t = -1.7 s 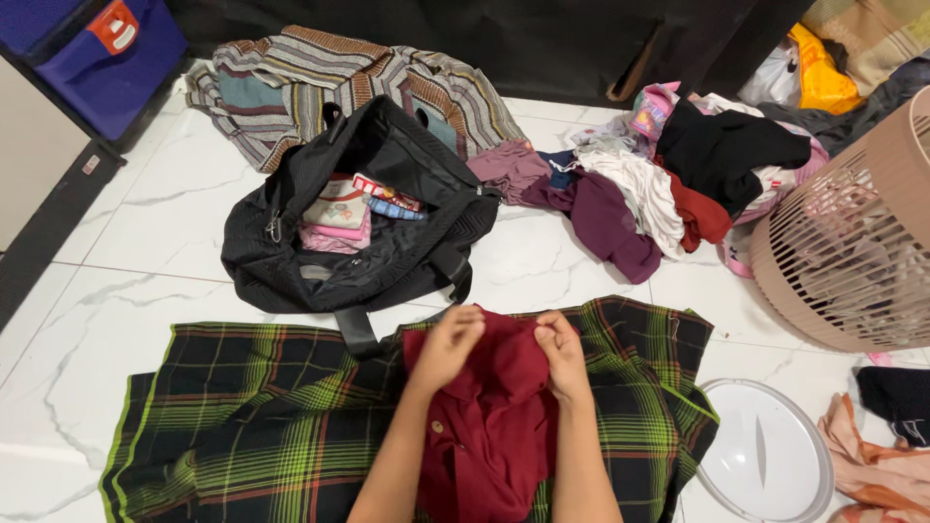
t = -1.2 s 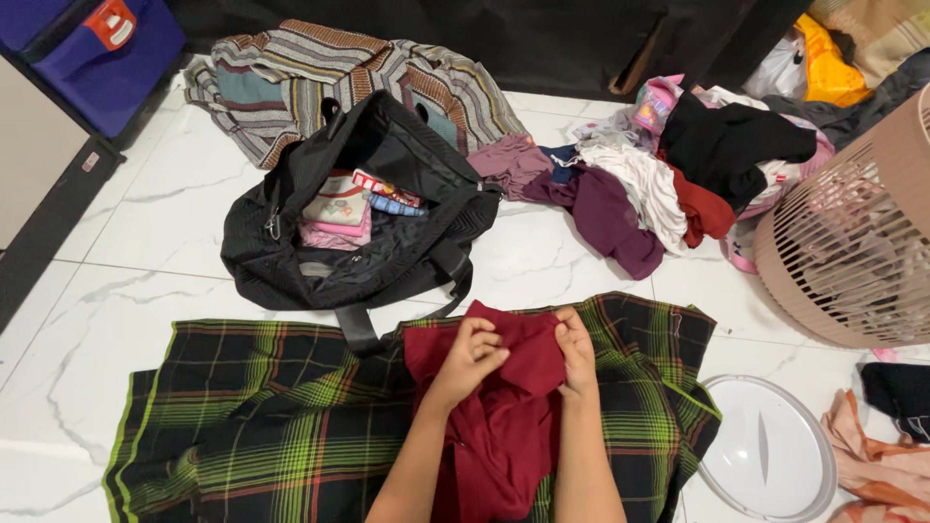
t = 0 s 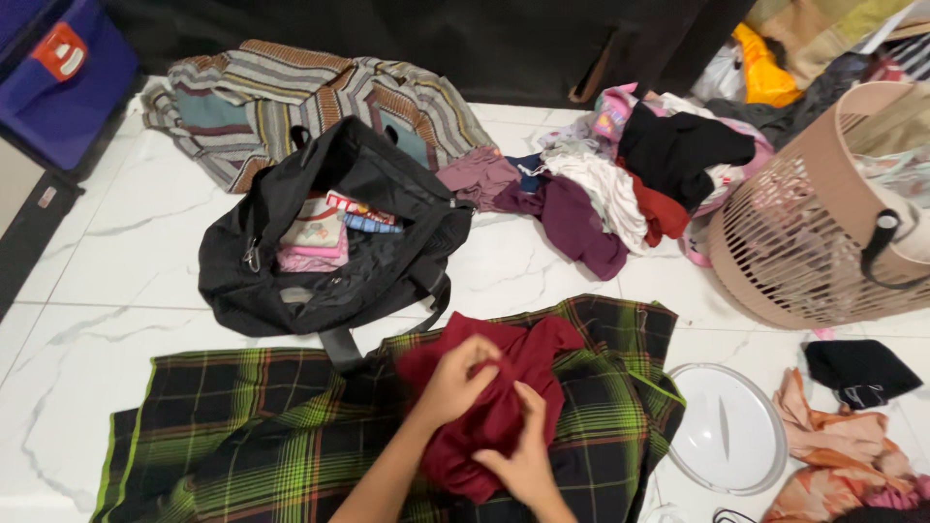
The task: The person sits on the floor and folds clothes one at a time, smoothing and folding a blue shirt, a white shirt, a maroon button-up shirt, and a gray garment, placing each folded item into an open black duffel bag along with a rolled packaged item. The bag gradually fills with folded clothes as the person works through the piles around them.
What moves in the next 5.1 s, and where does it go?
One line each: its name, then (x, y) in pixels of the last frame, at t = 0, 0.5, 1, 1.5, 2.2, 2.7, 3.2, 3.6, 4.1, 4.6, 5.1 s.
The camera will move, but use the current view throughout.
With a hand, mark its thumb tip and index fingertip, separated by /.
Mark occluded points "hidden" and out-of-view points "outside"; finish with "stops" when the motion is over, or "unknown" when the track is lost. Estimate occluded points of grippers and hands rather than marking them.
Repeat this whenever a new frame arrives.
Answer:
maroon button-up shirt: (491, 402) (532, 315) (526, 307) (529, 280) (577, 286) (532, 351) (540, 357) (540, 360) (540, 376) stops
left hand: (495, 368)/(497, 357) (500, 223)/(481, 212) (412, 181)/(386, 177) (381, 139)/(348, 140) (370, 138)/(347, 146) (504, 401)/(492, 394) (500, 434)/(493, 432) (475, 386)/(475, 386) (526, 414)/(525, 412) (538, 417)/(529, 416) (536, 420)/(530, 418)
right hand: (479, 449)/(518, 392) (615, 275)/(624, 248) (685, 310)/(683, 286) (735, 285)/(751, 252) (875, 234)/(865, 248) (657, 367)/(663, 355) (610, 421)/(612, 414) (643, 405)/(642, 405) (541, 410)/(545, 405) (538, 420)/(547, 415) (552, 413)/(551, 416)

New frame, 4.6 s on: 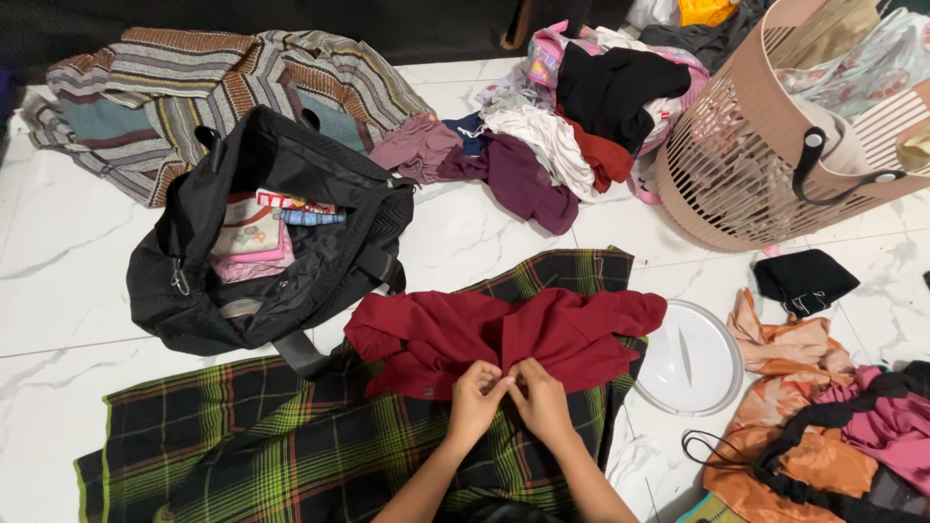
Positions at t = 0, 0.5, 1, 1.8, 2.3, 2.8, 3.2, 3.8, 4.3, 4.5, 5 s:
maroon button-up shirt: (501, 337) (502, 335) (510, 341) (588, 288) (629, 262) (573, 343) (513, 365) (505, 366) stops
left hand: (508, 377)/(499, 378) (507, 380)/(502, 379) (474, 315)/(476, 299) (504, 264)/(502, 264) (482, 213)/(468, 175) (508, 221)/(491, 181) (527, 357)/(524, 349) (529, 353)/(529, 352) (532, 352)/(525, 354) (525, 347)/(524, 350) (533, 363)/(523, 352)
right hand: (506, 382)/(514, 375) (520, 371)/(520, 374) (558, 304)/(566, 294) (734, 219)/(736, 214) (890, 226)/(901, 231) (717, 217)/(735, 210) (551, 375)/(568, 352) (541, 357)/(543, 350) (540, 358)/(541, 355) (536, 360)/(542, 358) (541, 361)/(550, 352)

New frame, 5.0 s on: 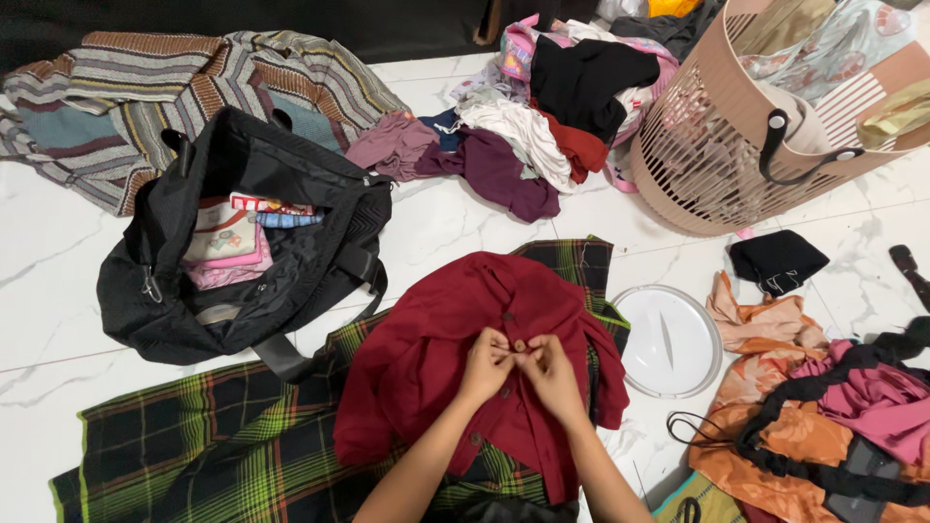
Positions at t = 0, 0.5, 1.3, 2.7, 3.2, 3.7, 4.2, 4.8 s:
left hand: (514, 357)/(504, 347) (507, 400)/(499, 392) (512, 377)/(510, 377) (495, 428)/(490, 421) (493, 397)/(485, 395) (493, 393)/(492, 392) stops
right hand: (521, 354)/(529, 345) (538, 407)/(554, 408) (522, 378)/(523, 376) (501, 446)/(514, 426) (532, 432)/(537, 423) (528, 407)/(530, 401) (520, 395)/(525, 391) (512, 407)/(517, 390)

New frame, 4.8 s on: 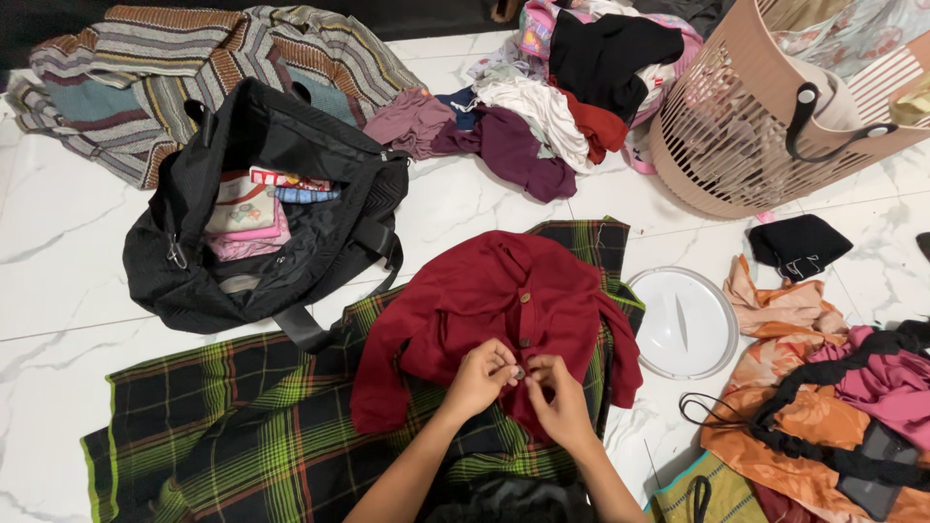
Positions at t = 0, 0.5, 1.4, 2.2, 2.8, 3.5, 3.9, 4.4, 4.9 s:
maroon button-up shirt: (500, 324) (500, 322) (502, 327) (511, 291) (598, 123) (524, 306) (511, 303) (522, 319) (513, 290)
left hand: (515, 368)/(511, 366) (517, 365)/(508, 369) (467, 271)/(462, 256) (451, 153)/(442, 147) outside (486, 370)/(478, 324) (484, 435)/(495, 419) (437, 314)/(446, 327) (413, 301)/(422, 296)
right hand: (528, 380)/(533, 363) (519, 376)/(531, 368) (560, 254)/(562, 242) (590, 210)/(593, 209) (799, 110)/(819, 107) (538, 377)/(539, 358) (618, 348)/(617, 337) (647, 315)/(644, 308) (634, 302)/(650, 282)

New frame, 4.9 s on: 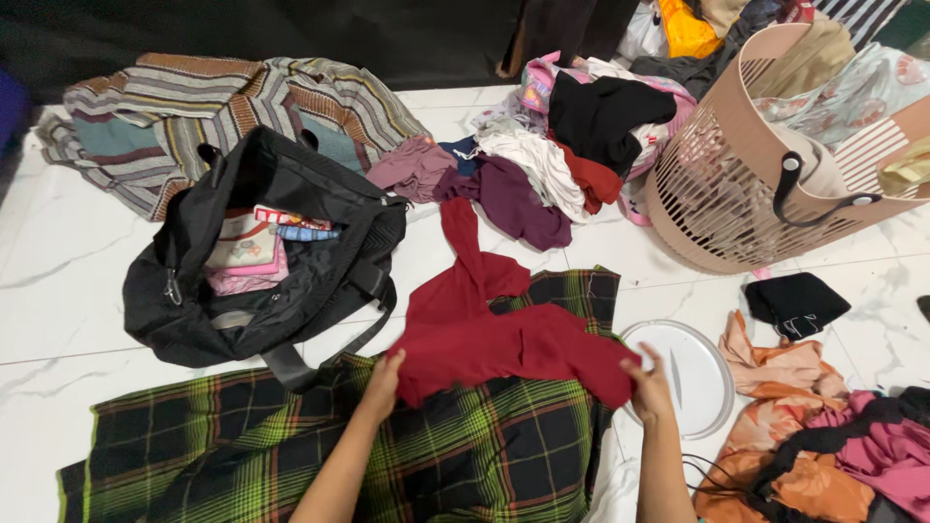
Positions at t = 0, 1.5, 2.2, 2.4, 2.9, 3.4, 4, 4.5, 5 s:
maroon button-up shirt: (501, 341) (495, 396) stops
left hand: (401, 348)/(411, 343) (376, 478)/(360, 436) (423, 398)/(448, 397) (424, 399)/(448, 398) (429, 398)/(449, 398) (420, 393)/(441, 401) (416, 415)/(411, 401) (406, 464)/(421, 445) (427, 338)/(399, 334)
right hand: (622, 358)/(639, 338) (638, 381)/(659, 368) (431, 343)/(444, 336) (436, 311)/(444, 306) (410, 296)/(405, 276) (572, 357)/(572, 352) (587, 359)/(594, 369) (637, 367)/(655, 341) (555, 320)/(563, 323)

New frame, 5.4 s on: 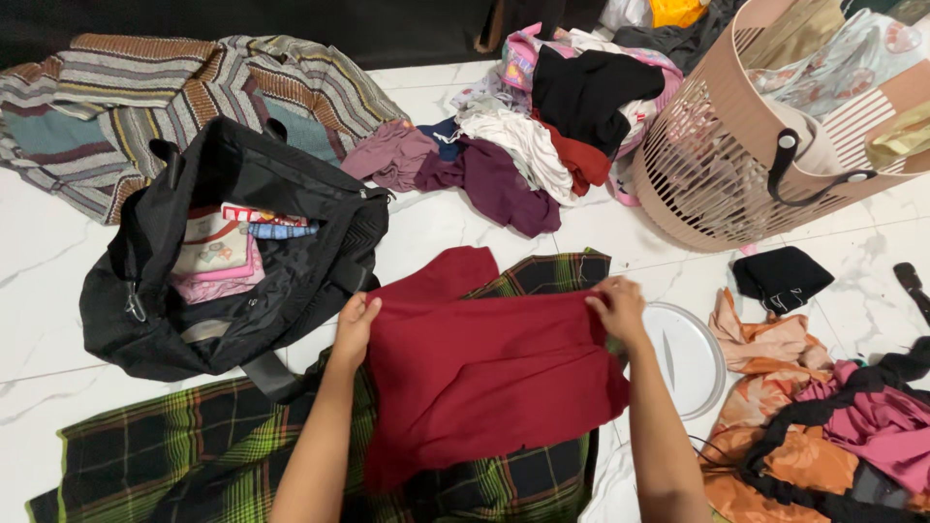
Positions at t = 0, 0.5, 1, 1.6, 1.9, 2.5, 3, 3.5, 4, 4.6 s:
maroon button-up shirt: (491, 370) (485, 407) (493, 406) (501, 405) (486, 427) (502, 408) (497, 410) (464, 416) (469, 424) (484, 410)
left hand: (380, 299)/(381, 300) (396, 449)/(387, 449) (404, 456)/(397, 450) (407, 390)/(405, 390) (397, 404)/(405, 412) (433, 395)/(439, 399) (560, 437)/(538, 363) (574, 506)/(557, 429) (519, 418)/(492, 384) (479, 390)/(491, 388)
right hand: (589, 300)/(594, 291) (564, 341)/(565, 327) (418, 306)/(410, 307) (620, 383)/(616, 350) outside (624, 379)/(618, 366) (625, 389)/(626, 387) (525, 427)/(525, 371) (537, 415)/(540, 381) (528, 410)/(540, 378)

